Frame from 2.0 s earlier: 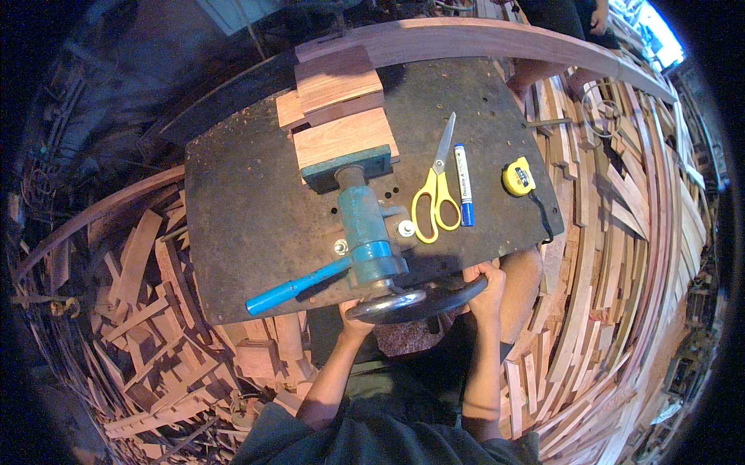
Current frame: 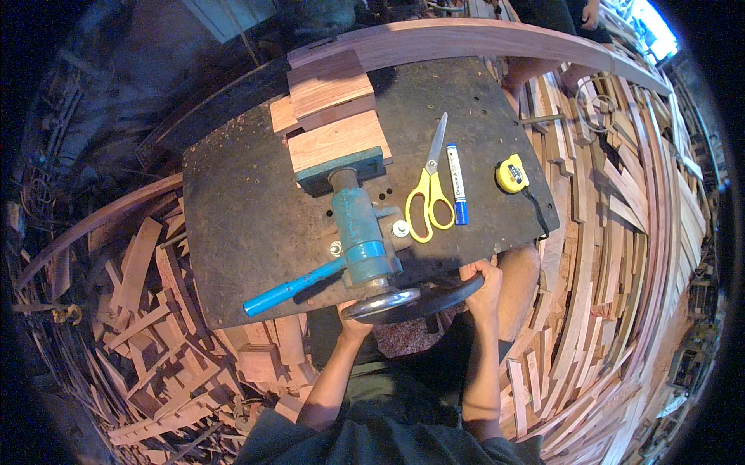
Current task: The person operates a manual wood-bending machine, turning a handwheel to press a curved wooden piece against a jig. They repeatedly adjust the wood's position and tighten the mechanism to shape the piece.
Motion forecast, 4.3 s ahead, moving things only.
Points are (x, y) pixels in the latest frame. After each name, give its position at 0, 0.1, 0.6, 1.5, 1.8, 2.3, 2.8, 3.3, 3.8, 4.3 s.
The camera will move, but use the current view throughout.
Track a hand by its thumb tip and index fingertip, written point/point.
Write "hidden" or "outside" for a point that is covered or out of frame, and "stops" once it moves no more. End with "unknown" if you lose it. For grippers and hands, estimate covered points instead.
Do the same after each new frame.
left hand: (379, 300)/(376, 290) (378, 299)/(376, 290) (379, 297)/(375, 291) (372, 296)/(372, 289) (380, 295)/(369, 284) (379, 286)/(378, 279) (382, 289)/(374, 281) (380, 286)/(371, 279) (380, 290)/(370, 280) (365, 293)/(355, 284)
right hand: (466, 266)/(475, 278) (465, 266)/(475, 279) (473, 259)/(474, 270) (474, 257)/(473, 269) (474, 255)/(475, 268) (477, 253)/(479, 269) (480, 254)/(482, 272) (478, 258)/(480, 274) (477, 254)/(478, 272) (472, 262)/(473, 273)

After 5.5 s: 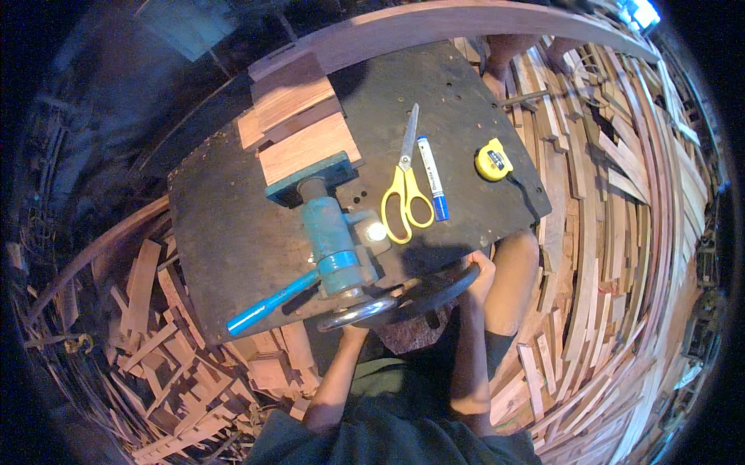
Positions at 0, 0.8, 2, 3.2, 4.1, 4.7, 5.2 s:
right hand: (462, 259)/(466, 270) (463, 256)/(468, 269) (461, 254)/(466, 270) (462, 254)/(466, 269) (462, 257)/(468, 270) (461, 257)/(462, 270) (521, 246)/(537, 208)

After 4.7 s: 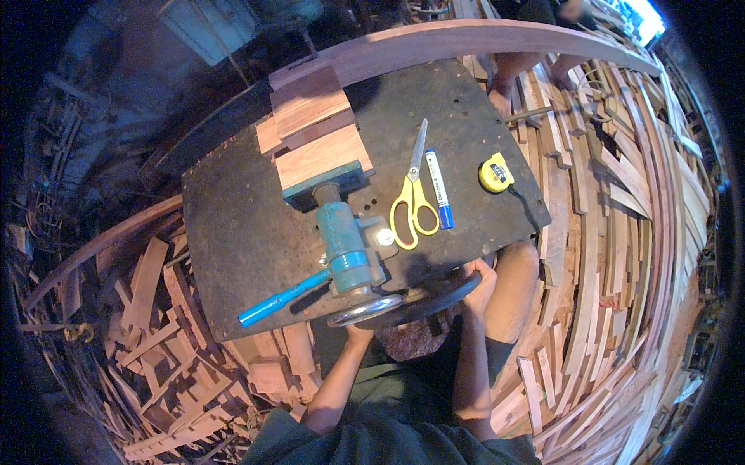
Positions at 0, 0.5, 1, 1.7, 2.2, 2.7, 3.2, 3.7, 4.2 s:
large black handwheel: (419, 303) (417, 295) (416, 296) (392, 317) stops
blue clamp lever: (284, 298) (284, 298) (284, 298) (284, 298) (376, 250) (372, 249) (401, 232) (403, 235) (404, 254)
long curved wooden piece with slot: (468, 38) (468, 38) (468, 38) (468, 38) (468, 38) (468, 38) (468, 38) (468, 38) (451, 44)
left hand: (374, 306)/(369, 300) (371, 296)/(368, 289) (374, 299)/(374, 296) (202, 342)/(212, 319) (402, 281)/(402, 274) (385, 269)/(370, 265) (361, 267)/(352, 268) (253, 83)/(252, 86) (280, 61)/(260, 64)
right hand: (466, 266)/(466, 278) (523, 252)/(538, 218) (320, 232)/(314, 220) (276, 283)/(268, 245) (409, 181)/(377, 209) (395, 184)/(387, 227) (414, 183)/(400, 225) (410, 185)/(399, 231) (398, 201)/(386, 261)

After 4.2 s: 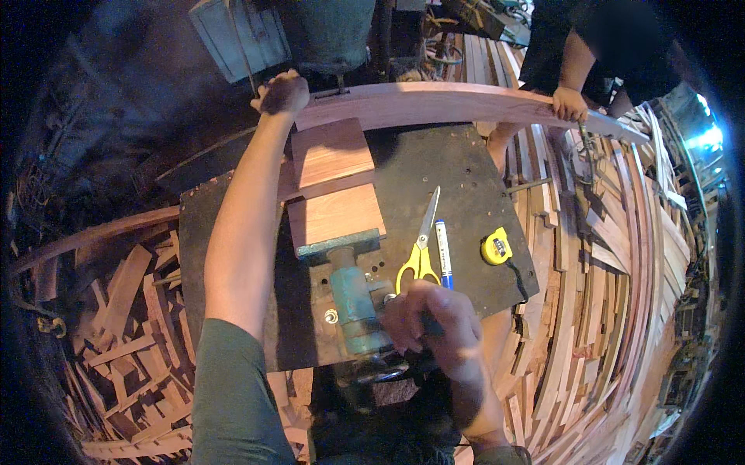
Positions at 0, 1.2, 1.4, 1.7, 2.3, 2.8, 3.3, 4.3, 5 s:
large black handwheel: (393, 370) (393, 370) (393, 370) (393, 370) (393, 370) (393, 370) (393, 370) (409, 351) (418, 348)
blue clamp lever: (421, 323) (426, 331) (425, 331) (423, 330) (393, 335) (360, 331) (356, 327) (399, 335) (399, 335)
long curved wooden piece with slot: (468, 103) (466, 109) (450, 109) (436, 109) (397, 114) (402, 114) (395, 113) (442, 101) (442, 101)
left hand: (303, 92)/(282, 90) (291, 93)/(283, 103) (276, 98)/(271, 106) (255, 104)/(247, 113) (201, 127)/(195, 135) (205, 129)/(201, 137) (202, 135)/(199, 141) (373, 363)/(367, 348) (379, 344)/(379, 335)
right hand: (438, 287)/(414, 335) (444, 290)/(419, 336) (442, 292)/(421, 337) (441, 291)/(420, 337) (396, 313)/(391, 344) (353, 326)/(370, 355) (353, 326)/(375, 354) (454, 333)/(463, 334) (461, 324)/(470, 331)

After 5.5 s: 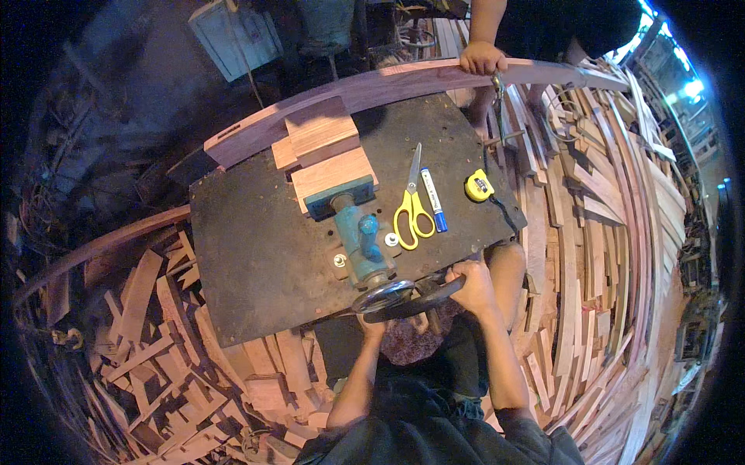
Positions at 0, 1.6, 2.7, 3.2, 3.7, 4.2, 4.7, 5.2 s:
large black handwheel: (416, 301) (414, 303) (401, 309) stops
left hand: (380, 300)/(377, 294) (380, 318)/(374, 308) (363, 309)/(362, 323) (359, 312)/(354, 329) (356, 317)/(353, 320) (358, 310)/(360, 319) (361, 311)/(363, 314) (365, 336)/(358, 316)
right hand: (450, 278)/(457, 280) (449, 270)/(453, 270) (430, 288)/(441, 279) (443, 271)/(446, 283) (446, 273)/(442, 281) (444, 277)/(443, 279) (385, 167)/(393, 211) (372, 170)/(390, 228)

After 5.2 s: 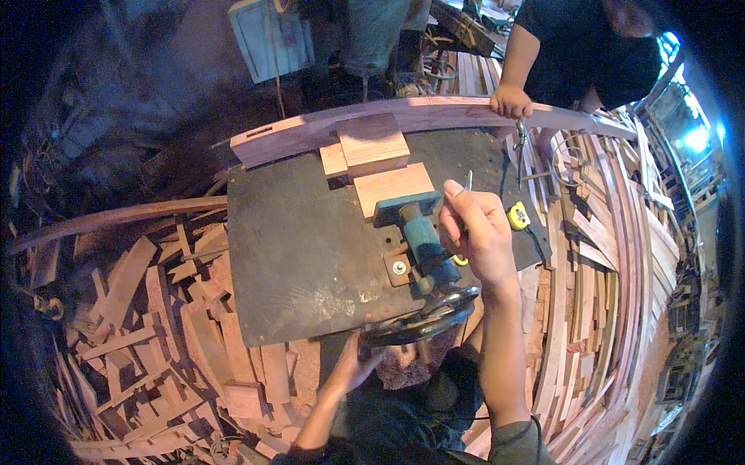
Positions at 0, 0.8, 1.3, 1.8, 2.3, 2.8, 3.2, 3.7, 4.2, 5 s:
blue clamp lever: (459, 242) (486, 235) (488, 235) (489, 237) (484, 234) (484, 227) (480, 231) (468, 242) (491, 257) (490, 251)
small wooden spacer block: (333, 160) (333, 160) (333, 160) (333, 160) (333, 160) (340, 154) (342, 156) (344, 154) (341, 155) (353, 155)
left hand: (377, 352)/(371, 331) (278, 134)/(276, 121) (466, 155)/(485, 120) (392, 155)/(398, 151) (334, 154)/(321, 145) (348, 170)/(326, 146) (350, 171)/(327, 145) (354, 166)/(331, 146) (310, 143)/(321, 151) (343, 137)/(353, 154)
right hand: (455, 183)/(460, 240) (500, 180)/(502, 229) (506, 176)/(508, 226) (483, 177)/(487, 231) (483, 176)/(487, 230) (482, 179)/(486, 233) (485, 178)/(487, 234) (479, 176)/(486, 230) (531, 219)/(532, 245) (546, 203)/(544, 232)

